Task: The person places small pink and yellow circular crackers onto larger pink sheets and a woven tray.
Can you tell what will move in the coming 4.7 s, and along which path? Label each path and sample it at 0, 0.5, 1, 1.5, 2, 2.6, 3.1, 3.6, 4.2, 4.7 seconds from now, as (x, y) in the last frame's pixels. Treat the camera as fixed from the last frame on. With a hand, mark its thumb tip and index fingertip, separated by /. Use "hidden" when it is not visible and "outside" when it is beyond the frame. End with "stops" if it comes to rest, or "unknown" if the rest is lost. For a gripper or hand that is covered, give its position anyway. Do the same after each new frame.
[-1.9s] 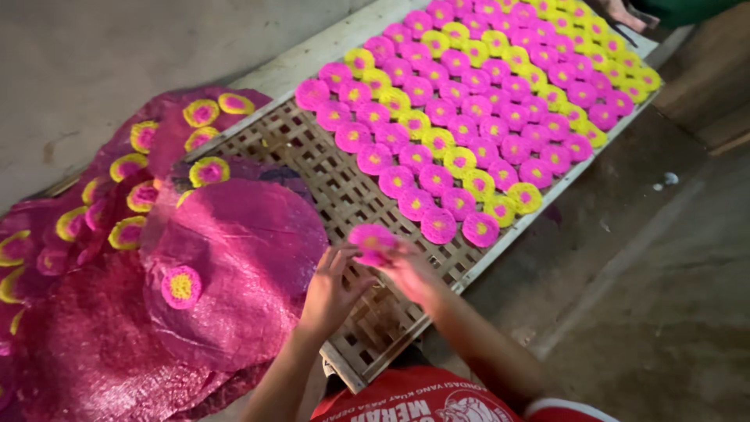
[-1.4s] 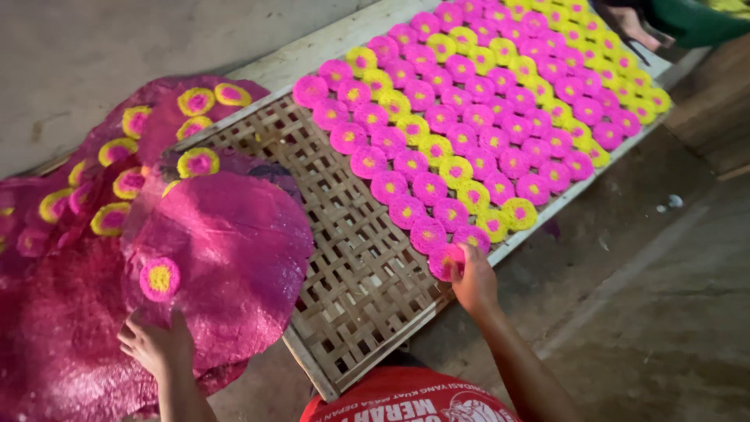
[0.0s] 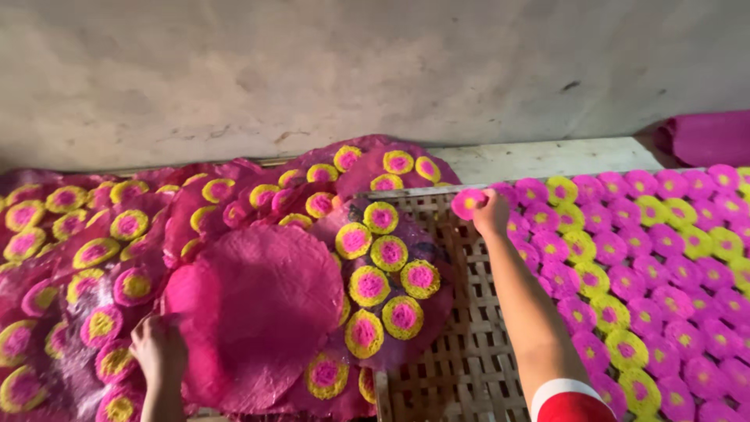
pink cracker with yellow center: (469, 204) (452, 191) (458, 199) (458, 199) (458, 199) (458, 199) (459, 196) (464, 199) (463, 192) (463, 192)
plain round pink sheet: (255, 314) (267, 292) (246, 289) (64, 307) (107, 297) stops
round pink sheet with printed logo: (393, 281) (393, 281) (393, 281) (393, 281) (393, 281) (367, 277) (373, 277) stops
yellow cracker with pink center: (381, 217) (381, 217) (381, 217) (381, 217) (369, 212) (471, 226) stops
yellow cracker with pink center: (353, 240) (353, 240) (353, 240) (353, 240) (353, 240) (353, 240) (348, 233) (369, 221) (478, 249) (479, 249)
yellow cracker with pink center: (389, 253) (389, 253) (389, 253) (389, 253) (389, 253) (389, 253) (389, 253) (389, 253) (387, 246) (420, 257)
left hand: (177, 318)/(171, 316) (186, 297)/(171, 293) (155, 295)/(141, 288) outside (188, 286)/(175, 270) (340, 239)/(329, 224) (342, 233)/(333, 222) (378, 223)/(369, 212) (379, 246)/(380, 231) (425, 263)/(414, 241)
right hand: (476, 195)/(479, 189) (436, 197)/(439, 182) (412, 227)/(411, 215) (374, 232)/(375, 222) (358, 209)/(367, 214) (467, 221)/(483, 211) (464, 194)/(464, 176) (451, 199)/(452, 194) (482, 248)/(490, 231) (437, 258)/(429, 256)

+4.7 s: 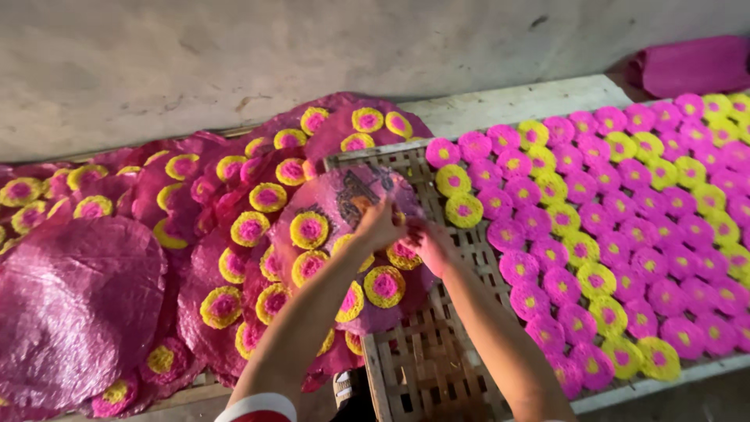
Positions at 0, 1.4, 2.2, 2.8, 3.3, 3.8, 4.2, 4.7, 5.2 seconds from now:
yellow cracker with pink center: (400, 223) (466, 235) stops
yellow cracker with pink center: (404, 253) (470, 273) (478, 267) stops
yellow cracker with pink center: (384, 286) (379, 297) (425, 310) (492, 305) stops
yellow cracker with pink center: (347, 249) (347, 249) (347, 249) (360, 254) (481, 334) (500, 339) stops
yellow cracker with pink center: (348, 301) (348, 301) (348, 301) (348, 301) (348, 301) (340, 295) (342, 301) (466, 369) (537, 380)
left hand: (404, 227)/(391, 207) (383, 302)/(380, 268) (401, 319)/(395, 297) (365, 258)/(358, 245) (350, 294)/(348, 263) (340, 295)/(340, 275) (344, 303)/(346, 291) (406, 382)/(404, 345) (413, 335)/(411, 308)
right hand: (416, 221)/(408, 220) (469, 271)/(481, 262) (434, 315)/(427, 306) (493, 303)/(512, 292) (489, 333)/(488, 323) (507, 344)/(528, 330) (401, 352)/(405, 340) (486, 378)/(483, 365) (548, 390)/(565, 375)

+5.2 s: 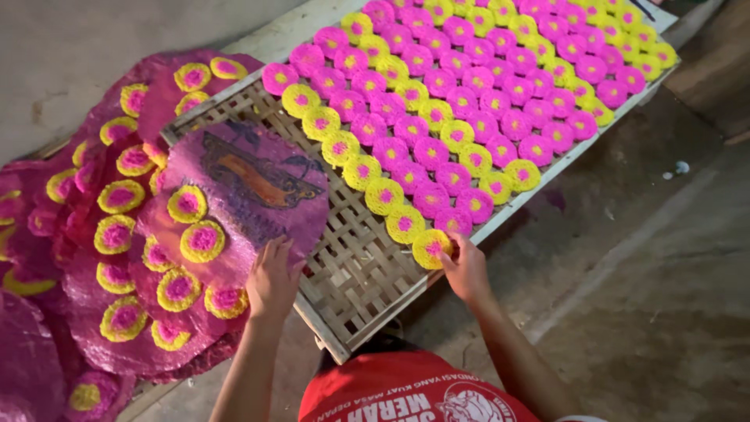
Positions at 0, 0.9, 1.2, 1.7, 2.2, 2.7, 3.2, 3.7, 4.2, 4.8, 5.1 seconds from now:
round pink sheet with printed logo: (239, 202) (252, 223) (239, 240) (196, 261) (169, 259) (161, 248) (35, 345) outside outside stops
yellow cracker with pink center: (187, 204) (181, 221) (184, 224) (259, 112) (239, 110) (243, 103) stops
yellow cracker with pink center: (203, 241) (203, 241) (203, 241) (203, 241) (203, 241) (214, 164) (215, 121) stops
yellow cracker with pink center: hidden hidden hidden hidden hidden hidden (167, 222) (146, 221) (172, 202) (187, 149) (160, 146)
orange-pink cracker: (155, 154) (155, 154) (155, 154) (155, 154) (155, 154) (155, 154) (155, 154) (155, 154) (155, 154) (155, 154) (157, 171)
left hand: (303, 262)/(290, 239) (152, 256)/(138, 251) (127, 267)/(133, 253) (93, 304)/(102, 304) (70, 299)/(78, 296) (53, 284)/(62, 279) outside outside (22, 291)/(9, 280) (129, 182)/(116, 169) (143, 175)/(127, 160)
right hand: (437, 251)/(447, 233) (149, 246)/(150, 229) (159, 229)/(162, 227) (237, 106)/(240, 101) (204, 101)/(203, 84) (178, 169)/(186, 162) (189, 122)/(190, 96) (111, 233)/(109, 224) (152, 201)/(157, 192) (180, 142)/(182, 129) (161, 140)/(157, 120)

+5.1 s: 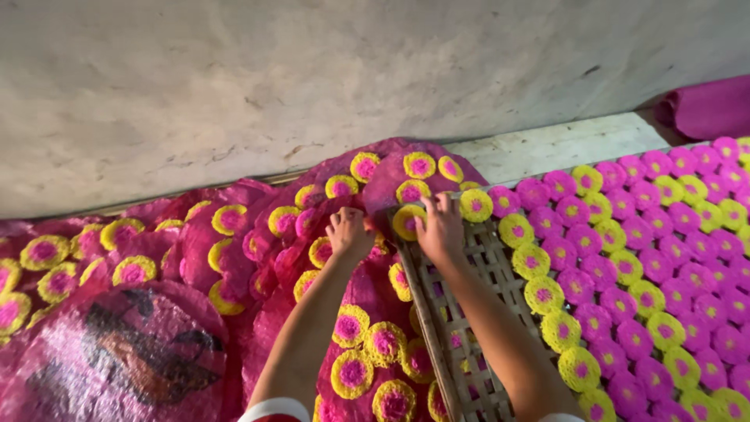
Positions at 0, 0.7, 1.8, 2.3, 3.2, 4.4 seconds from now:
orange-pink cracker: (371, 229) (441, 243) (491, 230) stops
yellow cracker with pink center: (401, 281) (401, 281) (401, 280) (463, 244) (465, 242) (458, 238)
left hand: (372, 234)/(362, 214) (393, 255)/(385, 239) (396, 280)/(389, 268) (399, 277)/(393, 258) (454, 240)/(446, 223) (361, 310)/(362, 294)
right hand: (417, 220)/(424, 203) (447, 240)/(446, 232) (431, 265)/(427, 257) (460, 241)/(458, 234) (467, 227)/(471, 222) (459, 249)/(458, 242)

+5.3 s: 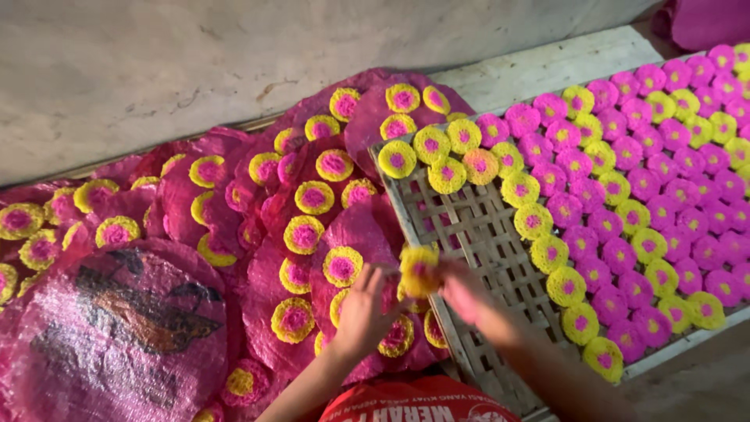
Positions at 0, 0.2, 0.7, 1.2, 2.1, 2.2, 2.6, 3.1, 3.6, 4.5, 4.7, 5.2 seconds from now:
yellow cracker with pink center: (420, 270) (420, 201) (414, 190) (413, 192) (396, 181) stops
woven bamboo tray: (586, 229) (586, 229) (586, 229) (586, 229) (586, 229) (586, 229) (586, 229) (615, 225) (601, 235) (579, 221) (558, 221) (531, 225)
round pink sheet of crackers: (340, 293) (340, 293) (340, 293) (340, 293) (340, 293) (340, 293) (340, 293) (338, 309) (227, 313) (143, 269) stops
round pink sheet of crackers: hidden hidden hidden hidden (395, 123) (395, 123) (395, 123) (395, 123) (395, 123) (326, 151) (275, 195) (275, 187)
left hand: (409, 300)/(394, 274) (381, 281)/(372, 263) (336, 282)/(328, 269) (325, 281)/(317, 269) (340, 265)/(344, 240) (333, 267)/(341, 240) (314, 271)/(300, 251) (314, 277)/(304, 258) (199, 273)/(180, 251) (246, 135)/(263, 134) (189, 201)/(185, 192) (188, 232)/(174, 224)
right hand: (430, 263)/(423, 259) (417, 199)/(419, 196) (413, 189)/(417, 169) (402, 194)/(402, 181) (377, 251)/(377, 243) (386, 274)/(385, 262) (423, 302)/(432, 267) (431, 313)/(430, 269) (427, 312)/(426, 267) (424, 293)/(423, 245) (413, 291)/(408, 249) (396, 283)/(397, 256)

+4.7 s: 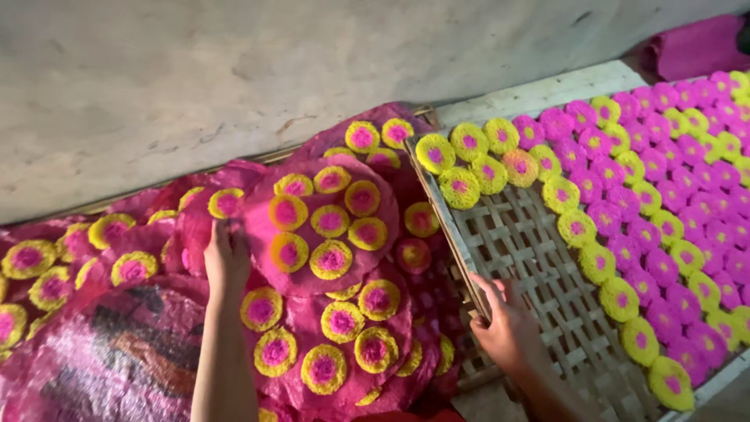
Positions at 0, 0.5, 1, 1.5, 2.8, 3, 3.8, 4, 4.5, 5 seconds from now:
woven bamboo tray: (615, 240) (584, 246) (586, 253) stops
round pink sheet of crackers: (322, 223) (320, 215) (324, 224) (328, 299) (231, 333) stops
yellow cracker with pink center: hidden hidden hidden hidden (368, 267) (366, 274) (506, 210) (507, 209) (516, 210) (541, 214)
yellow cracker with pink center: (362, 198) (362, 198) (362, 198) (362, 198) (362, 198) (362, 198) (362, 198) (362, 198) (298, 295) (539, 253)
left hand: (238, 231)/(233, 222) (234, 263)/(220, 255) (255, 237)/(232, 213) (257, 321)/(226, 298) (370, 287)/(348, 262) (362, 275)/(345, 257) (295, 288)/(278, 267) (278, 288)/(270, 257) (282, 290)/(270, 273) (524, 287)/(515, 261)
right hand: (480, 318)/(475, 274) (454, 310)/(458, 282) (392, 231)/(393, 228) (414, 268)/(426, 251) (388, 278)/(378, 267) (405, 275)/(397, 267) (511, 204)/(511, 194) (504, 205)/(511, 194) (518, 206)/(532, 184) (544, 247)/(534, 243)

